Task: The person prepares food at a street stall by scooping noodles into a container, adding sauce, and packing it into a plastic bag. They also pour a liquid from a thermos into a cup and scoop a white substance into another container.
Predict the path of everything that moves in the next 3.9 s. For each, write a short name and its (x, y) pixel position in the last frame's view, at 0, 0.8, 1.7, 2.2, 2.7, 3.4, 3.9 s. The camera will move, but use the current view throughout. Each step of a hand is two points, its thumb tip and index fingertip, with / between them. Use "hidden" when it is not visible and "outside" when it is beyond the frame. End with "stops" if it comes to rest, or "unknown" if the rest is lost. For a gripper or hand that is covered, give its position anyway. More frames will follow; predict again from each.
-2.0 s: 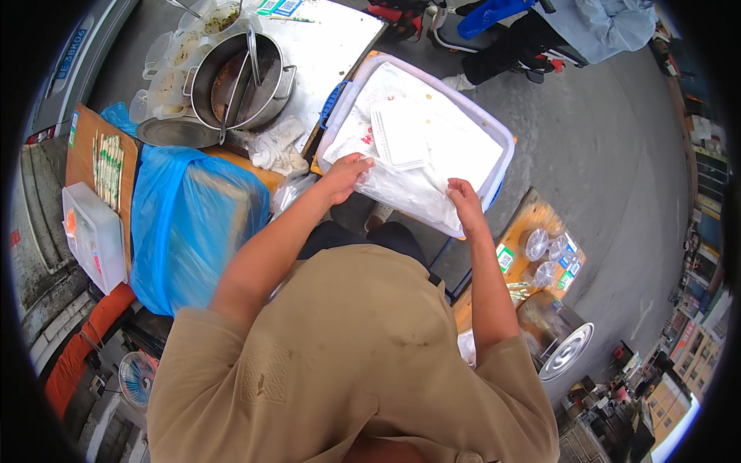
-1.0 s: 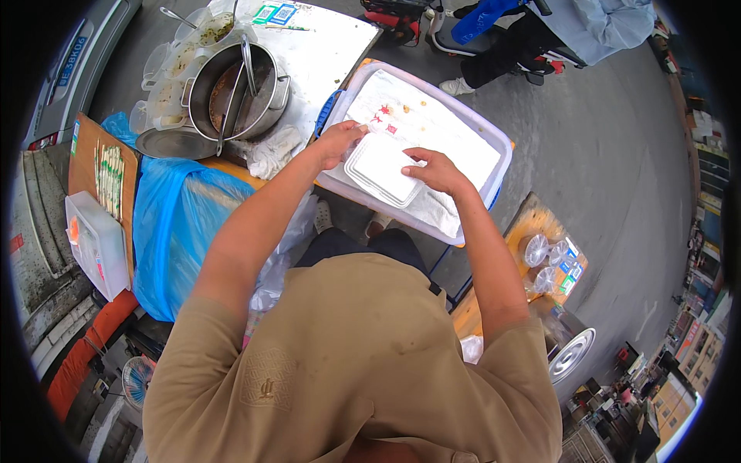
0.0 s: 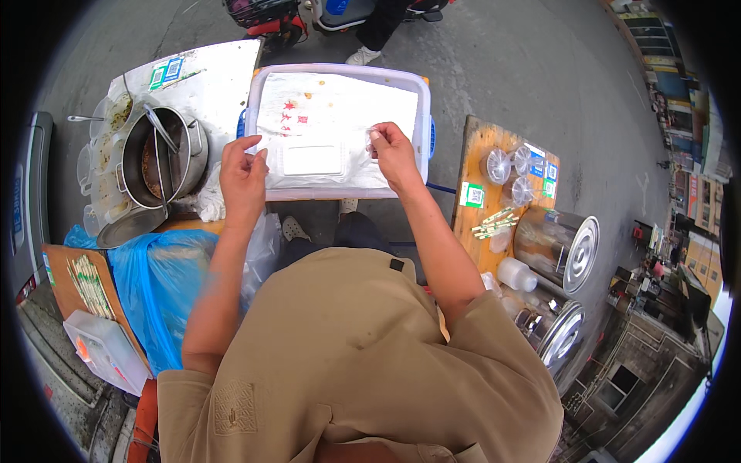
white takeout box: (314, 159) (318, 143) (299, 148) (299, 148) (299, 148) (299, 148) (313, 147)
clear plastic carrier bag: (315, 164) (284, 155) (307, 155) (299, 156) (322, 125) (311, 154) (325, 128)
wrapped pair of chopsticks: hidden hidden (475, 167) (304, 130) hidden hidden (315, 132)
left hand: (264, 156)/(261, 143) (251, 157)/(253, 149) (263, 146)/(268, 136) (250, 146)/(256, 133) (312, 138)/(325, 128) (317, 153)/(319, 130) (266, 162)/(260, 140)
right hand: (371, 133)/(368, 132) (486, 212)/(490, 213) (465, 165)/(461, 159) (320, 129)/(318, 124) (339, 105)/(348, 77) (332, 116)/(329, 120) (357, 87)/(365, 69)

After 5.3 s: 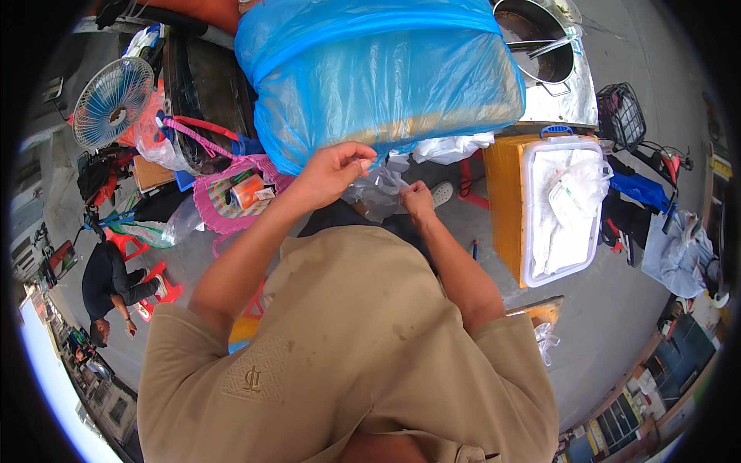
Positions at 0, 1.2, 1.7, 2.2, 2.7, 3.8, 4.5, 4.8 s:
small clear sauce bag: (382, 185) (477, 167) (517, 194) (546, 160) (540, 113) (530, 118) (524, 108) (527, 108)
long metal ladle: (549, 46) (549, 46) (549, 46) (549, 46) (549, 46) (539, 38) (544, 49) (574, 80)
left hand: (367, 163)/(374, 159) (465, 139)/(468, 138) (531, 198)/(534, 192) (526, 133)/(534, 138) (507, 98)/(510, 99) (504, 105)/(509, 103) (501, 101)/(509, 94) (503, 100)/(508, 90)
right hand: (402, 189)/(407, 191) (480, 193)/(481, 202) (512, 195)/(516, 182) (576, 176)/(572, 166) (567, 129)/(570, 120) (549, 51)/(547, 47) (570, 66)/(561, 63) (602, 106)/(591, 101)

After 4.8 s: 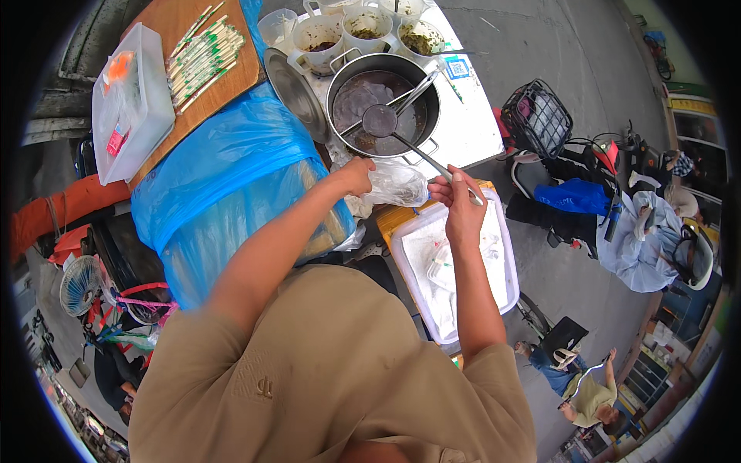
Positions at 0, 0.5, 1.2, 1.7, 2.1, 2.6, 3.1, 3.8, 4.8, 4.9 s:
small clear sauce bag: (395, 184) (385, 192) (373, 181) (376, 179) (373, 177) (381, 179) (379, 183) (375, 183) (371, 191) (369, 189)
long metal ladle: (419, 153) (409, 210) (417, 140) (400, 94) (411, 87) stops
long metal ladle: (416, 94) (416, 94) (416, 94) (416, 94) (416, 94) (416, 94) (416, 94) (417, 164) (410, 209) (418, 202)
right hand: (458, 174)/(449, 167) (427, 233)/(424, 225) (453, 166)/(445, 158) (416, 94)/(425, 85) (434, 87)/(447, 81) (391, 152)/(391, 146) (398, 160)/(399, 155) (441, 172)/(432, 169) (423, 228)/(419, 224) (438, 221)/(432, 215)

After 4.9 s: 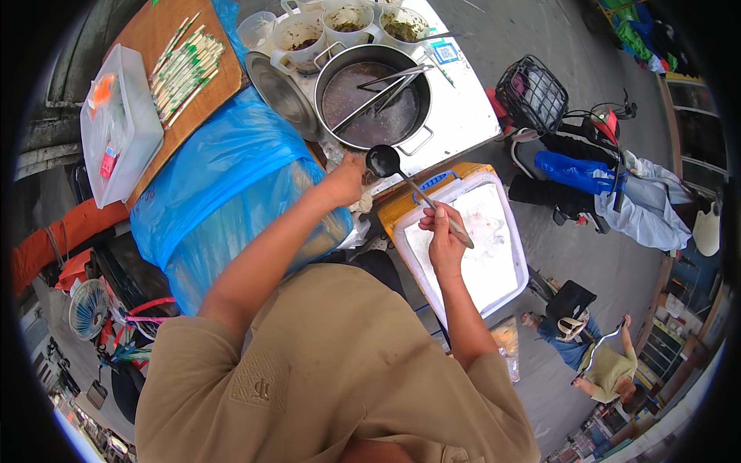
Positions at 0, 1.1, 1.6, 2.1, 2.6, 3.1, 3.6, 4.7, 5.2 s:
small clear sauce bag: (367, 183) (370, 178) (399, 267) (429, 366) (428, 373) (446, 387) (438, 387) (418, 344) (410, 334)
long metal ladle: (417, 192) (392, 87) hidden hidden hidden hidden hidden hidden hidden
left hand: (355, 190)/(360, 160) (339, 186)/(360, 163) (381, 256)/(409, 259) (427, 365)/(438, 368) (404, 361)/(425, 354) (442, 364)/(430, 358) (426, 381)/(438, 383) (419, 335)/(415, 338) (404, 333)/(404, 331)
right hand: (439, 209)/(432, 204) (372, 185)/(377, 186) (388, 276)/(393, 274) (413, 356)/(419, 357) (428, 390)/(435, 390) (457, 403)/(462, 402) (462, 374)/(466, 370) (408, 349)/(417, 345) (405, 336)/(408, 332)

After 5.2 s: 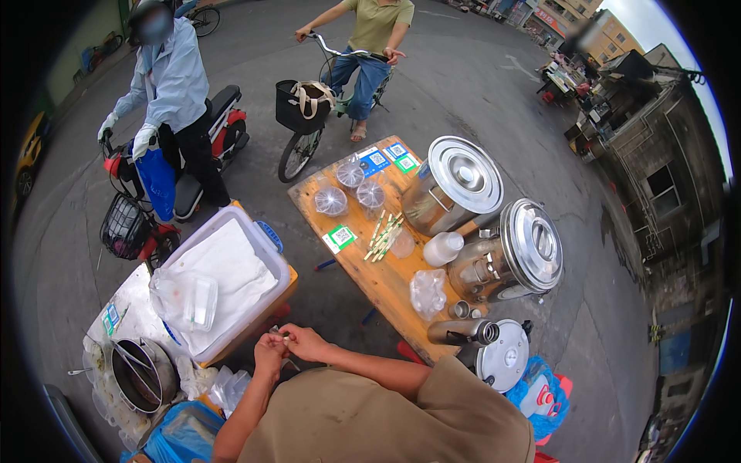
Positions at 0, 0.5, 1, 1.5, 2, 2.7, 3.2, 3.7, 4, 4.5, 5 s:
clear plastic carrier bag: (184, 297) (184, 297) (192, 300) (190, 312) (188, 307) (193, 287) (199, 306) (198, 305) (200, 315) (204, 309) (217, 309)
small clear sauce bag: (280, 337) (245, 331) (207, 322) (174, 307) (184, 289) (199, 302) stops
left hand: (286, 340)/(284, 340) (259, 335)/(260, 332) (155, 280)/(155, 286) (176, 327)/(172, 331) (174, 330)/(170, 330) (193, 304)/(186, 296) (180, 294)/(178, 292) (175, 289)/(173, 284) (183, 290)/(185, 283) (192, 287)/(197, 289) (185, 311)/(182, 309)
right hand: (285, 341)/(284, 337) (266, 345)/(263, 338) (207, 317)/(209, 315) (174, 292)/(176, 296) (191, 297)/(190, 277) (182, 301)/(181, 299) (191, 290)/(190, 291) (193, 279)/(194, 283) (200, 301)/(206, 305) (198, 295)/(190, 293) (234, 293)/(239, 294)

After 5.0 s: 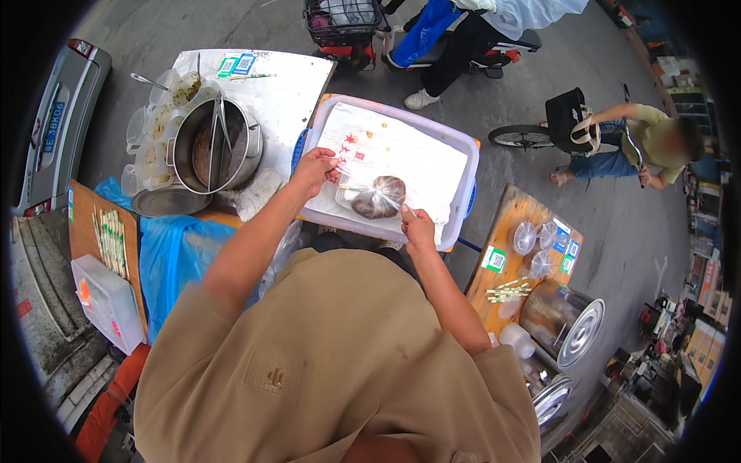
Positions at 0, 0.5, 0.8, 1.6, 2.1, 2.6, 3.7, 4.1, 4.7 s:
white takeout box: (364, 197) (364, 197) (364, 197) (433, 145) (470, 78) (476, 58) (481, 32) stops
clear plastic carrier bag: (370, 196) (377, 203) (377, 203) (438, 144) (468, 78) (479, 58) (483, 31) stops
small clear sauce bag: (380, 198) (380, 198) (380, 198) (446, 131) (465, 56) (472, 39) (470, 36) (470, 36) hidden
crumpled white rag: (256, 196) (256, 196) (256, 196) (256, 196) (256, 196) (256, 196) (256, 196) (249, 199) (272, 184)
left hand: (339, 160)/(337, 154) (391, 181)/(396, 172) (394, 183)/(399, 176) (427, 139)/(438, 135) (386, 172)/(382, 165) (353, 193)/(351, 186) (334, 193)/(335, 187) (156, 226)/(151, 221) (123, 242)/(112, 241)
right hand: (400, 205)/(403, 210) (405, 178)/(401, 177) (395, 184)/(395, 168) (466, 112)/(467, 105) (493, 42)/(494, 37) (501, 21)/(503, 17) (384, 71)/(385, 66) (273, 217)/(256, 208) (288, 185)/(284, 179)

